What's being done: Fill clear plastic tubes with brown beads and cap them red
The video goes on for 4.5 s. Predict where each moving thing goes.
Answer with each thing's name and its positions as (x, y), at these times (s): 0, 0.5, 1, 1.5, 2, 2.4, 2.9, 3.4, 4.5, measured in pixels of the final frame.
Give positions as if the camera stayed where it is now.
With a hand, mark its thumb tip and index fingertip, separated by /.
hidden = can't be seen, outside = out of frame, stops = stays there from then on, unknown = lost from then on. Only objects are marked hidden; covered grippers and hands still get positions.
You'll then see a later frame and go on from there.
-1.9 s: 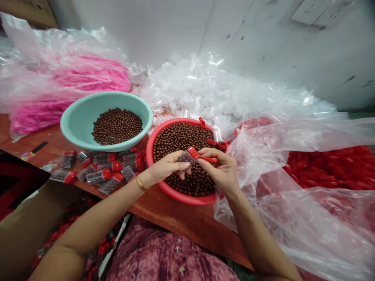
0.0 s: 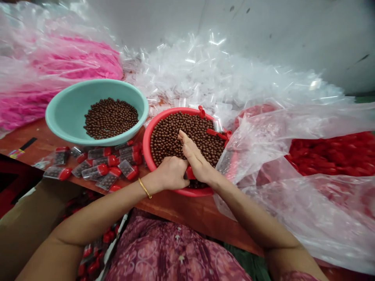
clear plastic tube: (186, 173) (116, 169) hidden hidden hidden hidden hidden hidden hidden
red cap with loop handle: (191, 173) (126, 168) hidden hidden hidden hidden hidden hidden hidden
clear plastic tube: (218, 126) (218, 126) (215, 119) (175, 138) (195, 137) (192, 139) (190, 149) (184, 152) (191, 167)
red cap with loop handle: (212, 132) (212, 132) (212, 132) (212, 131) (221, 125) (216, 130) (196, 143) (192, 146) (200, 167)
left hand: (186, 179)/(185, 174) (134, 166)/(122, 173) (186, 136)/(184, 132) (173, 139)/(172, 141) (196, 145)/(197, 143) (196, 148)/(195, 137) (194, 155)/(193, 148) (190, 158)/(188, 154) (191, 171)/(190, 165)
right hand: (184, 146)/(176, 132) (200, 137)/(196, 136) (208, 121)/(208, 122) (215, 133)/(217, 131) (219, 132)/(217, 127) (214, 136)/(211, 134) (200, 149)/(190, 137) (196, 153)/(187, 139) (198, 136)/(182, 127)

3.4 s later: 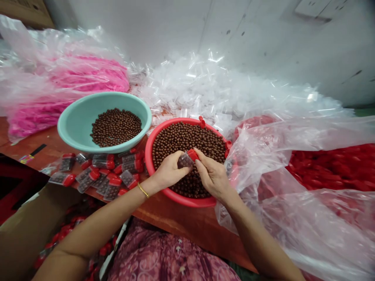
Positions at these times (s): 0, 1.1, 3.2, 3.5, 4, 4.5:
clear plastic tube: (185, 161) (192, 176) hidden hidden hidden hidden
red cap with loop handle: (192, 155) (200, 177) hidden hidden hidden hidden
bunch of empty clear tubes: hidden hidden (195, 115) (198, 112) (202, 110) (185, 140)
left hand: (191, 167)/(189, 163) (191, 180)/(191, 174) unknown
right hand: (197, 162)/(188, 149) (198, 146)/(183, 137) (209, 108)/(218, 109) (206, 105)/(211, 106) (210, 94)/(201, 101) (194, 134)/(193, 115)

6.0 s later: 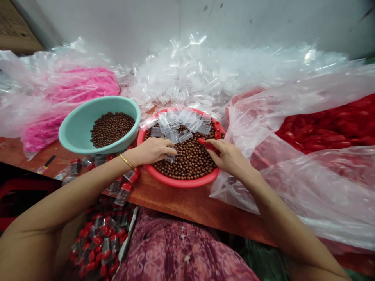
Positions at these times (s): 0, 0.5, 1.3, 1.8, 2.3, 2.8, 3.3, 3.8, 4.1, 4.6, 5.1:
red cap with loop handle: (203, 142) (213, 141) (223, 134) (199, 137) (194, 144) (191, 144) (185, 144) (185, 146) (184, 148) (187, 153) (184, 155)
clear plastic tube: (170, 157) (176, 156) (184, 143) (180, 150) (182, 157) (183, 158) (179, 154) (180, 154) (179, 154) (181, 157) (180, 159)
left hand: (169, 155)/(174, 157) (171, 155)/(168, 159) (188, 148)/(186, 143) (185, 155)/(182, 150) (185, 157)/(186, 157) (187, 159)/(189, 157) (186, 158)/(185, 152) (185, 159)/(187, 154) (185, 159)/(186, 155) (187, 161)/(186, 158) (185, 165)/(181, 162)
right hand: (209, 149)/(204, 143) (211, 141)/(211, 139) (212, 134)/(214, 138) (194, 140)/(193, 141) (188, 151)/(183, 150) (187, 148)/(189, 151) (189, 151)/(182, 145) (185, 147)/(180, 144) (185, 149)/(179, 153) (187, 152)/(183, 157) (183, 154)/(181, 159)

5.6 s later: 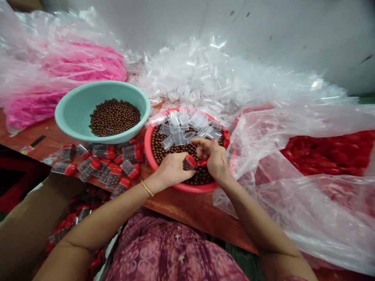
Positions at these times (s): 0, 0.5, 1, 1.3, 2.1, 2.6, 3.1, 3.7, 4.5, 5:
red cap with loop handle: (192, 162) (153, 164) (115, 166) hidden hidden hidden hidden hidden hidden hidden
clear plastic tube: (186, 165) (148, 169) (106, 173) hidden hidden hidden hidden hidden hidden hidden
red cap with loop handle: (226, 135) (226, 135) (225, 133) (225, 134) (231, 130) (234, 130) (236, 129) (203, 143) (201, 142) (192, 144)
clear plastic tube: (168, 143) (168, 143) (168, 143) (168, 143) (176, 149) (183, 147) (193, 144) (188, 153) stops
left hand: (192, 170)/(188, 169) (188, 174)/(188, 170) (120, 171)/(117, 170) (106, 169)/(108, 167) (173, 146)/(177, 147) (188, 154)/(184, 156) (198, 152)/(198, 148) (196, 158)/(191, 155) (192, 150)/(187, 154) (193, 156)/(188, 156)
right hand: (213, 138)/(189, 142) (187, 142)/(175, 126) (224, 138)/(229, 139) (226, 140)/(228, 141) (231, 138)/(228, 136) (233, 138)/(230, 136) (233, 139)/(232, 136) (197, 151)/(193, 146) (201, 142)/(195, 144) (196, 148)/(187, 143)

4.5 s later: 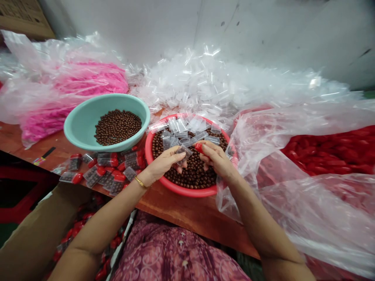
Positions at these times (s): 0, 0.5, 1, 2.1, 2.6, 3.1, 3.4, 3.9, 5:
red cap with loop handle: (198, 147) (190, 150) (189, 152) (182, 171) hidden hidden hidden hidden hidden
clear plastic tube: (183, 155) (184, 157) (183, 158) (169, 172) hidden hidden hidden hidden hidden
bunch of red caps: hidden hidden hidden hidden hidden (333, 151) (367, 138) hidden (214, 132)
clear plastic tube: hidden hidden hidden hidden (172, 146) (174, 141) (178, 141) (179, 139) (189, 149)
red cap with loop handle: hidden hidden hidden hidden hidden hidden hidden (283, 178) (267, 184)
left hand: (190, 155)/(186, 159) (191, 161)/(188, 161) (190, 164)/(187, 162) (177, 175)/(176, 172) unknown
right hand: (199, 146)/(194, 149) (194, 153)/(186, 148) (192, 158)/(183, 148) (221, 138)/(203, 129) (270, 152)/(281, 148) (305, 151)/(316, 148) (329, 139)/(343, 137) unknown

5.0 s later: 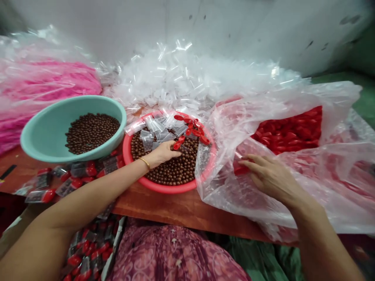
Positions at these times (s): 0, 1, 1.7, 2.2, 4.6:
red cap with loop handle: (242, 169) hidden (173, 149) (171, 144) hidden
left hand: (181, 154)/(183, 151) (172, 160)/(171, 148) (168, 162)/(170, 151) (172, 161)/(171, 151) unknown

